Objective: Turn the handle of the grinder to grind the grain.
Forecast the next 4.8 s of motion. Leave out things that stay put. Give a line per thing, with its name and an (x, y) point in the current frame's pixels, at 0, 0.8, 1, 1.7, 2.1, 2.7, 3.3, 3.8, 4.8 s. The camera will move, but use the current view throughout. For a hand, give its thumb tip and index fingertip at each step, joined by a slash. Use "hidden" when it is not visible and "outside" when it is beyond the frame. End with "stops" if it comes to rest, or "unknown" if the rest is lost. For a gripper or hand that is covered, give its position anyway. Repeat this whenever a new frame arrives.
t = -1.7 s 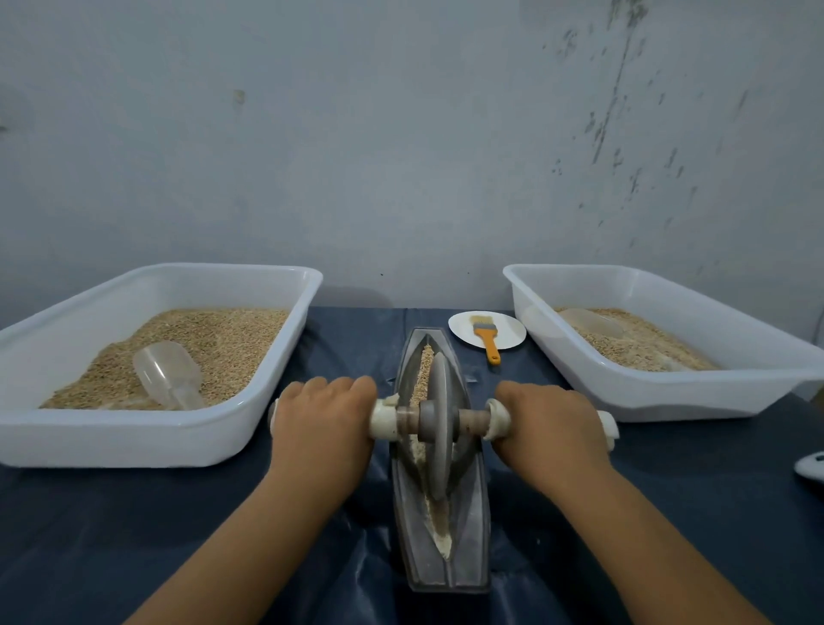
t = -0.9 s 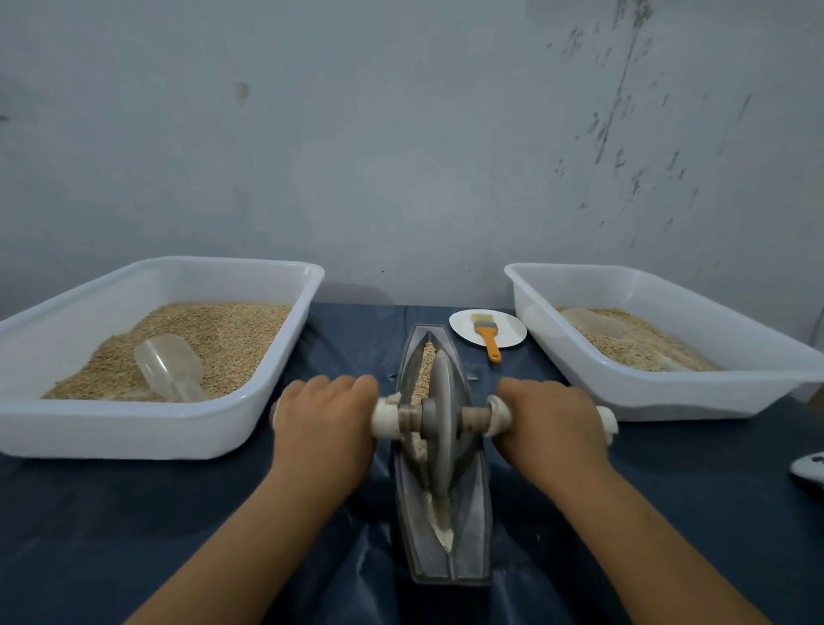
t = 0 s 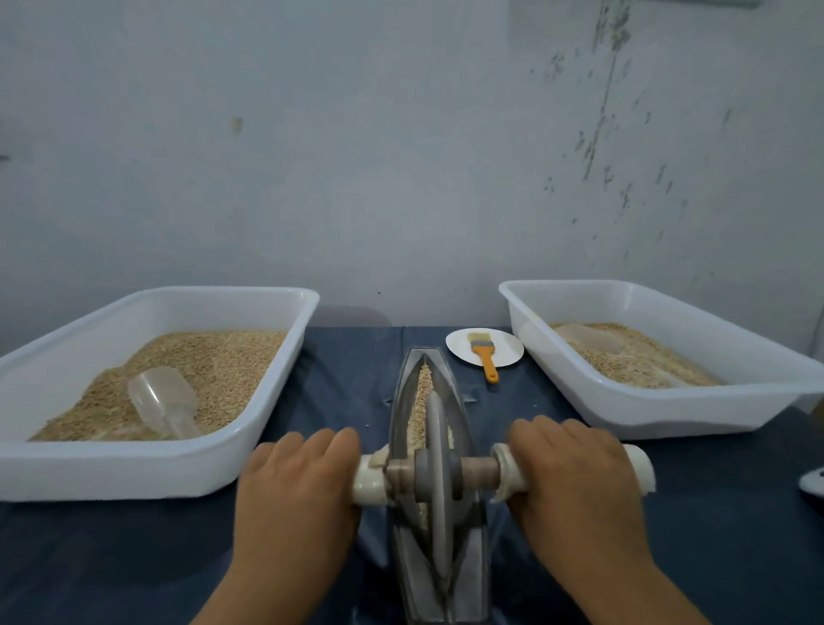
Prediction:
metal grinding wheel with axle handles: (439, 475) (445, 422) (447, 462) (441, 399) (435, 433) (429, 375) (443, 384) (430, 395) (430, 389)
left hand: (338, 514)/(338, 493) (367, 409)/(369, 406) (345, 466)/(350, 461) (368, 395)/(367, 389) (355, 437)/(352, 437) (371, 379)/(368, 373) (385, 379)/(382, 366) (364, 403)/(363, 395) (367, 393)/(364, 389)
right hand: (510, 493)/(523, 476) (490, 423)/(494, 422) (517, 475)/(531, 472) (495, 402)/(500, 407) (499, 431)/(502, 424) (479, 371)/(474, 362) (486, 398)/(490, 398) (481, 395)/(492, 396) (480, 392)/(486, 390)

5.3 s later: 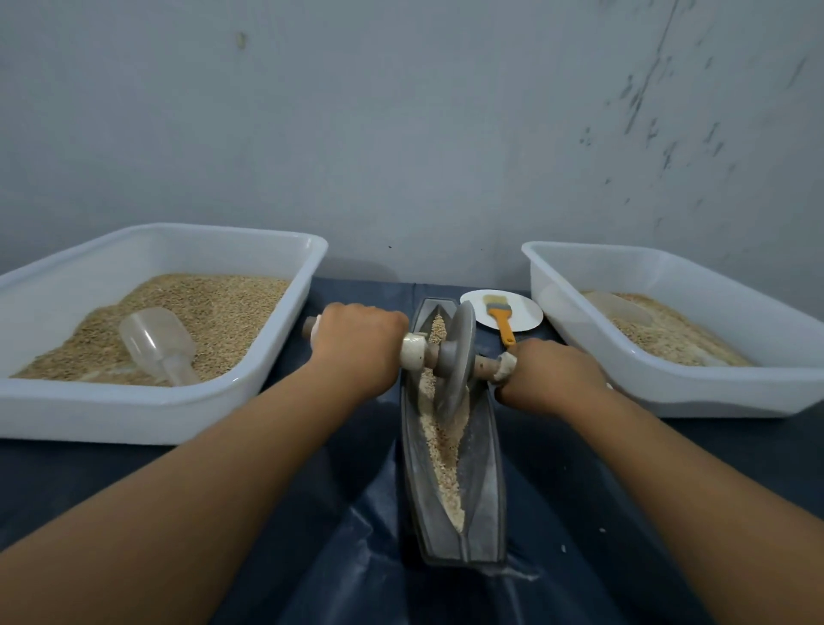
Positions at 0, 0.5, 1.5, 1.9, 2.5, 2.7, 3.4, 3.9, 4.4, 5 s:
metal grinding wheel with axle handles: (457, 361) (470, 424) (463, 411) (440, 397) (444, 409) (442, 376) (458, 401) (452, 392) (457, 374) (457, 384)
left hand: (386, 349)/(390, 340) (377, 415)/(378, 407) (366, 403)/(380, 396) (368, 403)/(365, 397) (355, 431)/(356, 419) (378, 369)/(377, 366) (372, 396)/(379, 387) (377, 385)/(380, 378) (391, 360)/(392, 353) (386, 366)/(388, 364)
right hand: (502, 386)/(512, 381) (532, 460)/(554, 450) (517, 443)/(535, 431) (513, 402)/(525, 397) (508, 409)/(530, 407) (504, 383)/(509, 380) (509, 412)/(528, 412) (506, 397)/(524, 398) (501, 391)/(515, 389) (507, 397)/(519, 396)

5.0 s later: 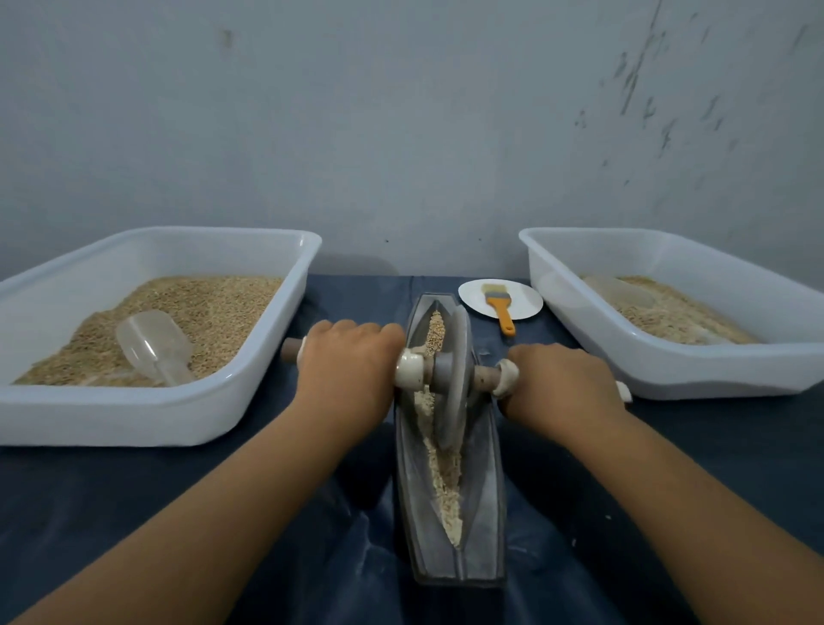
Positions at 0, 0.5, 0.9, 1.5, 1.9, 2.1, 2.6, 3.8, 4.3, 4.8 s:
metal grinding wheel with axle handles: (455, 374) (450, 365) (454, 391) (458, 377) (446, 414) (442, 378) (453, 383) (442, 372) (445, 368) (452, 375)
left hand: (382, 359)/(383, 357) (385, 353)/(384, 351) (371, 390)/(376, 384) (382, 370)/(384, 362) (353, 436)/(354, 422) (378, 366)/(375, 364) (369, 385)/(373, 378) (378, 363)/(377, 361) (378, 359)/(378, 355) (387, 364)/(385, 358)
right hand: (506, 385)/(518, 383) (502, 376)/(512, 372) (511, 399)/(530, 400) (504, 387)/(517, 388) (513, 410)/(534, 404) (498, 378)/(511, 377) (503, 389)/(516, 387) (504, 367)/(499, 364) (507, 366)/(505, 363) (511, 381)/(506, 377)

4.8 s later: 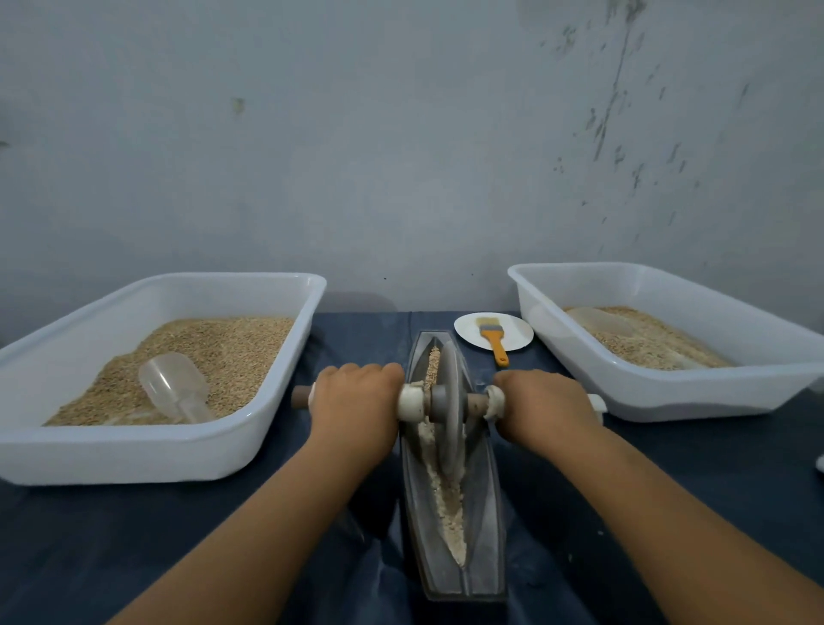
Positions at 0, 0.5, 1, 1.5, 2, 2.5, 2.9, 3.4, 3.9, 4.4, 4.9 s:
metal grinding wheel with axle handles: (452, 405) (452, 415) (445, 422) (452, 442) (460, 445) (447, 436) (440, 404) (445, 411) (450, 422) (455, 434) (448, 445)
left hand: (392, 397)/(390, 391) (382, 416)/(384, 410) (377, 433)/(378, 425) (369, 471)/(373, 450) (354, 460)/(354, 446) (343, 463)/(338, 449) (356, 406)/(353, 400) (357, 411)/(351, 407) (348, 440)/(344, 431) (348, 448)/(342, 439) (338, 491)/(334, 466)
right hand: (506, 409)/(501, 405) (508, 419)/(506, 414) (504, 416)/(503, 413) (511, 436)/(525, 433) (515, 452)/(538, 447) (513, 438)/(531, 428) (502, 393)/(511, 396) (500, 402)/(512, 401) (510, 413)/(519, 413) (518, 425)/(533, 426) (517, 447)/(533, 433)

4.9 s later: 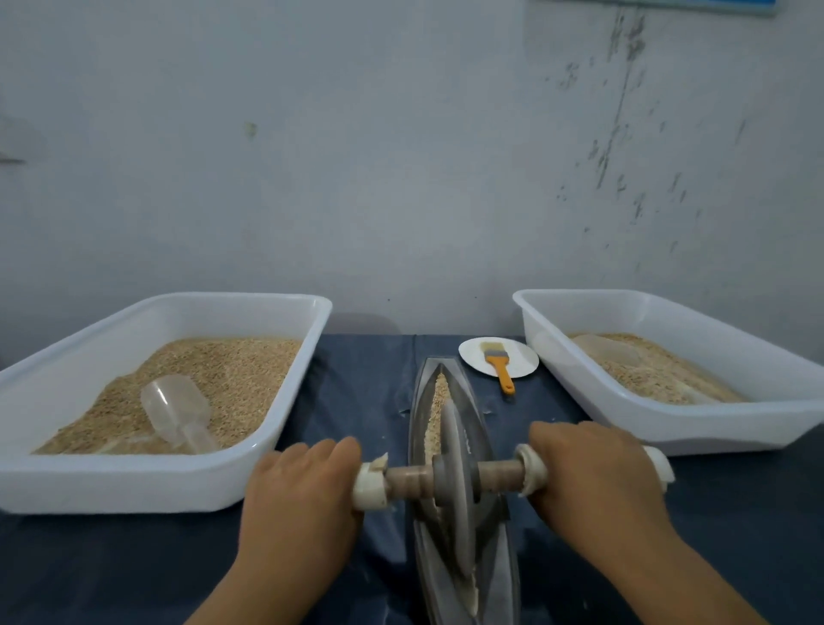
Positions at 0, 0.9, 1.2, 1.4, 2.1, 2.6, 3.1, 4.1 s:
metal grinding wheel with axle handles: (457, 479) (457, 453) (464, 468) (454, 444) (471, 472) (461, 455) (449, 448) (465, 446)
left hand: (342, 526)/(340, 500) (362, 456)/(359, 447) (355, 497)/(353, 478) (369, 439)/(363, 435) (351, 488)/(360, 472) (365, 458)/(361, 450) (365, 448)/(360, 445) (374, 436)/(378, 430)
right hand: (527, 481)/(544, 469) (521, 448)/(537, 449) (526, 472)/(546, 466) (509, 430)/(525, 433) (537, 476)/(558, 478) (524, 449)/(539, 450) (512, 436)/(530, 436) (521, 451)/(540, 453)

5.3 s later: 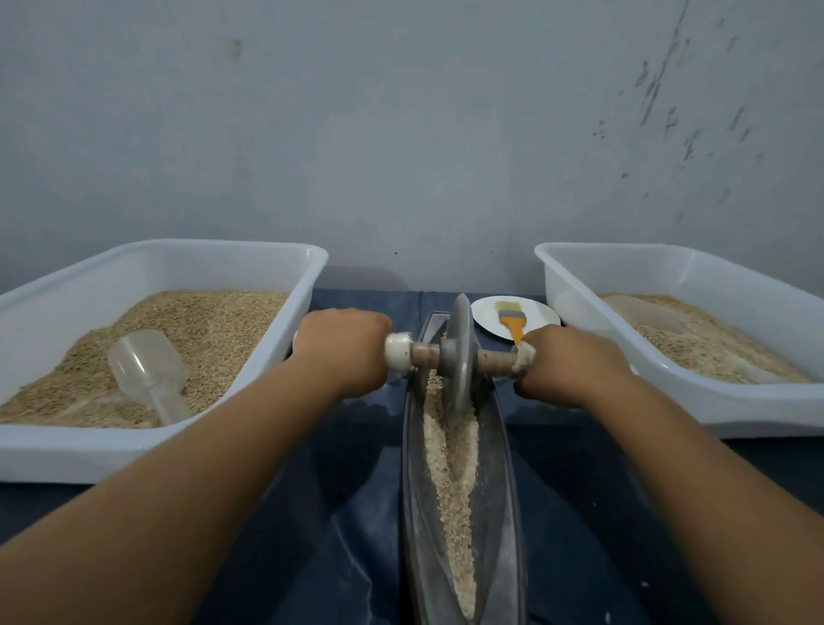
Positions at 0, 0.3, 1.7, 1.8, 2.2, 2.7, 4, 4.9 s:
metal grinding wheel with axle handles: (458, 358) (462, 386) (456, 366) (461, 377) (462, 361) (454, 365) (454, 369) (461, 366)
left hand: (382, 363)/(384, 347) (370, 373)/(373, 366) (384, 368)/(385, 357) (380, 372)/(382, 362) (391, 359)/(388, 346) (383, 371)/(384, 359) (380, 378)/(381, 367) (386, 368)/(389, 354)
right hand: (523, 381)/(529, 375) (529, 412)/(540, 406) (515, 369)/(519, 368) (518, 385)/(530, 385) (517, 365)/(521, 365) (510, 360)/(520, 364) (519, 376)/(524, 375) (511, 373)/(517, 374)

